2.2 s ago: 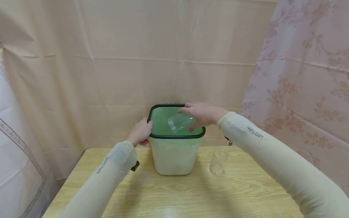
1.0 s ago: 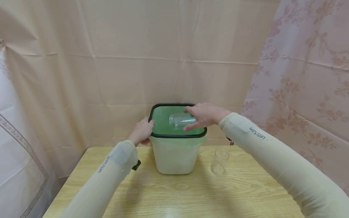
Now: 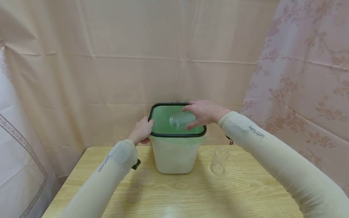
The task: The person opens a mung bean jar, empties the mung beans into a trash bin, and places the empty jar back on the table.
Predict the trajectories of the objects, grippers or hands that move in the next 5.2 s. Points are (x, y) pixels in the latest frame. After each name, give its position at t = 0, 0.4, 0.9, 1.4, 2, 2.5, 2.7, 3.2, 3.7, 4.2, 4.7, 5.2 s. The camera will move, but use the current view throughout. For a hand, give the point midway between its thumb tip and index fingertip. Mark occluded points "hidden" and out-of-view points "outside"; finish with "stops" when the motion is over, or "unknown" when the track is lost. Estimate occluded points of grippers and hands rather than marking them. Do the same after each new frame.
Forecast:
clear plastic mung bean jar: (182, 119) (182, 118) (183, 121) (184, 120) (184, 119) (190, 121) (192, 122) (192, 124) (194, 125) (199, 128) (204, 133) (210, 141)
right hand: (185, 120) (185, 118) (186, 122) (186, 120) (186, 119) (192, 121) (194, 122) (194, 124) (198, 125) (204, 129) (209, 135) (207, 143)

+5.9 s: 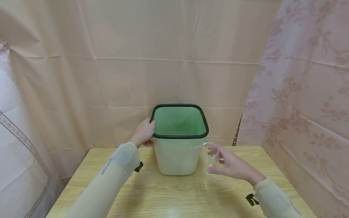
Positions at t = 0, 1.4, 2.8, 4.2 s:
clear plastic mung bean jar: (210, 157) (207, 177) (209, 184) (209, 183)
right hand: (208, 157) (206, 176) (208, 184) (213, 175)

